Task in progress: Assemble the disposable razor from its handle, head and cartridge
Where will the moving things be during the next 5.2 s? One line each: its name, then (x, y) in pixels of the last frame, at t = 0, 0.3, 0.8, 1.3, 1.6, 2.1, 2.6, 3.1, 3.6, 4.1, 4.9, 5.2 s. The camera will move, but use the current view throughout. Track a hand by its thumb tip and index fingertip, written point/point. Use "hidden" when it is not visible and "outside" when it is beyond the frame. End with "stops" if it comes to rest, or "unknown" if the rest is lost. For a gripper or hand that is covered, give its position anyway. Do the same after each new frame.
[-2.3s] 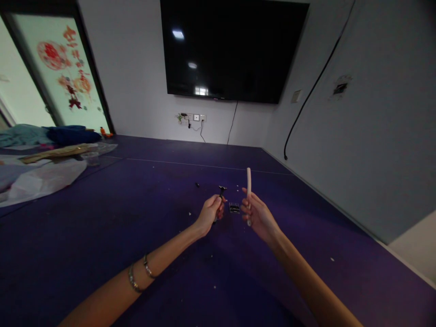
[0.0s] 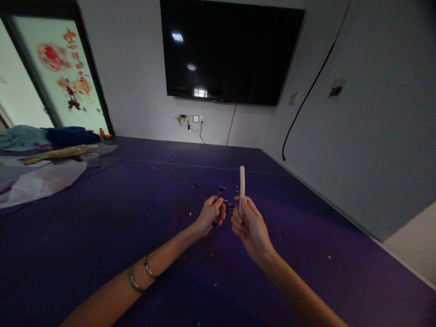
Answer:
cream toothbrush: (242, 193) (236, 190) (236, 198) (236, 200) (236, 200) (235, 200) (238, 200) (247, 194) (242, 192) (245, 197) stops
left hand: (223, 199)/(224, 202) (221, 203)/(223, 203) (221, 207)/(223, 207) (221, 209)/(222, 209) (222, 210)/(223, 210) (222, 210)/(223, 211) (224, 210)/(225, 211) (227, 204)/(228, 207) (226, 202)/(226, 205) (228, 203)/(228, 206) (227, 200)/(226, 203) (226, 200)/(226, 203)
right hand: (241, 200)/(234, 201) (237, 191)/(233, 194) (236, 196)/(238, 205) (236, 198)/(239, 207) (235, 199)/(239, 208) (235, 199)/(237, 208) (237, 197)/(240, 206) (247, 192)/(247, 202) (242, 191)/(244, 203) (245, 193)/(249, 207) (245, 194)/(249, 209) (246, 195)/(246, 209)

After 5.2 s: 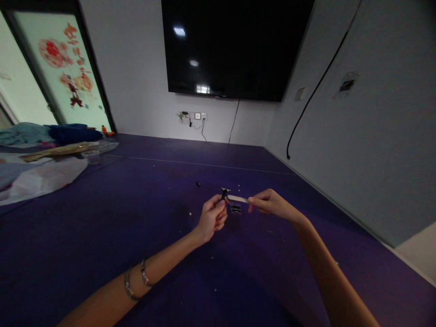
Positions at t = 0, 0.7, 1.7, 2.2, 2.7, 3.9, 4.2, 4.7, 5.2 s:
black and silver razor handle: (221, 201) (203, 185) (213, 194) (215, 200) (215, 200) (223, 209) stops
cream toothbrush: (248, 201) (235, 213) (226, 222) stops
black razor cartridge: (236, 206) (236, 206) (236, 206) (235, 205) (235, 202) (227, 190) stops
left hand: (227, 201)/(227, 204) (209, 181)/(209, 183) (219, 191)/(220, 194) (220, 194)/(222, 197) (219, 196)/(221, 197) (229, 208)/(226, 205) stops
right hand: (248, 197)/(248, 211) (233, 205)/(236, 215) (238, 207)/(237, 206) (238, 207)/(234, 208) (239, 203)/(235, 202) (236, 192)/(230, 184) stops

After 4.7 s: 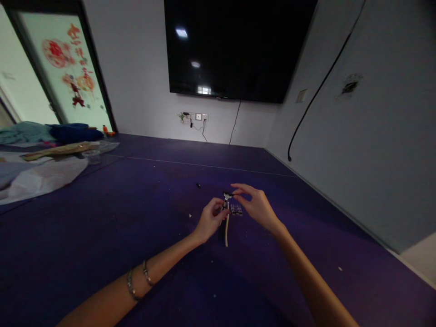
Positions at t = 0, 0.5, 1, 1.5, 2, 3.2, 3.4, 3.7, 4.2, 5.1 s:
black and silver razor handle: (224, 212) (225, 213) (225, 213) (224, 214) (225, 214) (220, 200) (221, 202) (219, 205) (223, 212) (219, 217)
black razor cartridge: (228, 193) (228, 193) (228, 194) (227, 193) (228, 193) (221, 182) (224, 182) (226, 183) (221, 199) (218, 204)
left hand: (230, 210)/(226, 207) (231, 210)/(227, 208) (231, 211)/(230, 207) (232, 211)/(231, 208) (232, 211)/(231, 208) (222, 195)/(227, 192) (224, 195)/(229, 193) (224, 196)/(230, 195) (198, 173)/(204, 181) (200, 180)/(202, 180)
right hand: (237, 195)/(230, 186) (237, 196)/(232, 184) (237, 196)/(232, 183) (236, 196)/(232, 183) (237, 196)/(233, 191) (228, 207)/(226, 212) (223, 211)/(222, 217) (217, 212)/(219, 217) (223, 216)/(227, 224) (234, 207)/(238, 216)

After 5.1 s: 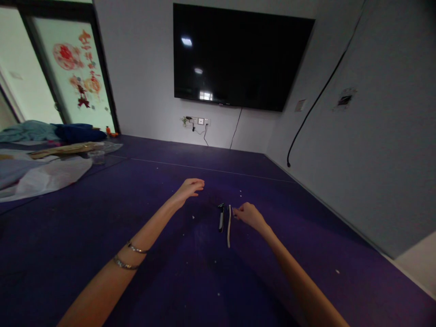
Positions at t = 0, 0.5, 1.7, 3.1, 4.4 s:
black razor cartridge: hidden (199, 188) (219, 192) (237, 208) (242, 204)
left hand: (204, 183)/(205, 182) (199, 191)/(199, 185) (219, 197)/(220, 189) (236, 222)/(240, 200) (231, 213)/(232, 207)
right hand: (235, 210)/(239, 219) (261, 212)/(263, 222) (260, 213)/(262, 225) (240, 212)/(238, 207) (247, 205)/(245, 205)

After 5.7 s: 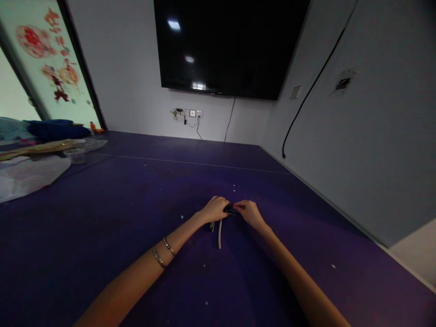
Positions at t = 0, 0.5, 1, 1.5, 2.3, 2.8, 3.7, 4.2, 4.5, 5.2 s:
black and silver razor handle: (212, 224) (212, 224) (212, 224) (212, 224) (213, 217) (220, 198) (275, 218) (292, 230) stops
cream toothbrush: (220, 227) (220, 227) (220, 227) (220, 227) (220, 227) (220, 227) (220, 227) (222, 224) (222, 223) (243, 228)
black razor cartridge: hidden hidden hidden hidden hidden (224, 184) (268, 198) (280, 213) stops
left hand: (229, 213)/(231, 207) (228, 214)/(230, 212) (229, 214)/(232, 209) (219, 200)/(218, 199) (216, 220)/(214, 217) (222, 202)/(217, 203) (228, 220)/(223, 218) (224, 225)/(218, 224) (222, 224)/(219, 226) (238, 234)/(234, 234)
right hand: (235, 207)/(231, 207) (236, 208)/(231, 208) (240, 204)/(237, 204) (238, 205)/(237, 204) (238, 205)/(236, 203) (235, 197)/(233, 195) (272, 210)/(269, 209) (289, 224)/(287, 227) (287, 221)/(281, 220) (240, 218)/(242, 213)

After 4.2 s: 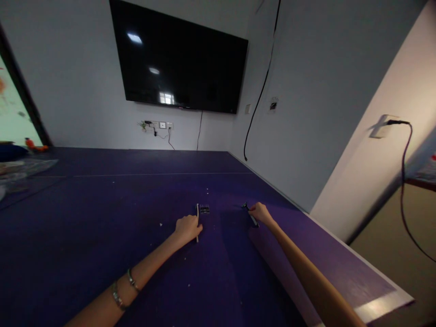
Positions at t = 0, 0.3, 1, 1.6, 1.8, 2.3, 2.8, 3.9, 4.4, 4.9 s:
cream toothbrush: (198, 223) (198, 222) (213, 220) (264, 214) (264, 217) (261, 217) stops
clear cartridge tray: (204, 210) (204, 210) (204, 210) (204, 209) (204, 210) (204, 209) (218, 210) (267, 215) stops
black razor cartridge: (204, 207) (204, 207) (204, 207) (205, 207) (205, 208) (205, 207) (218, 208) (266, 213) stops
left hand: (201, 225)/(195, 226) (199, 224)/(196, 227) (211, 228)/(209, 229) (202, 213)/(203, 206) (201, 213)/(201, 203) (203, 213)/(204, 204) (217, 215)/(214, 203) (193, 211)/(193, 209) (192, 212)/(193, 212) (192, 211)/(193, 213)
right hand: (251, 213)/(250, 216) (249, 211)/(246, 211) (211, 214)/(213, 211) (259, 206)/(256, 206) (259, 211)/(258, 213) (256, 212)/(255, 213) (243, 210)/(239, 199) (274, 220)/(263, 211) unknown

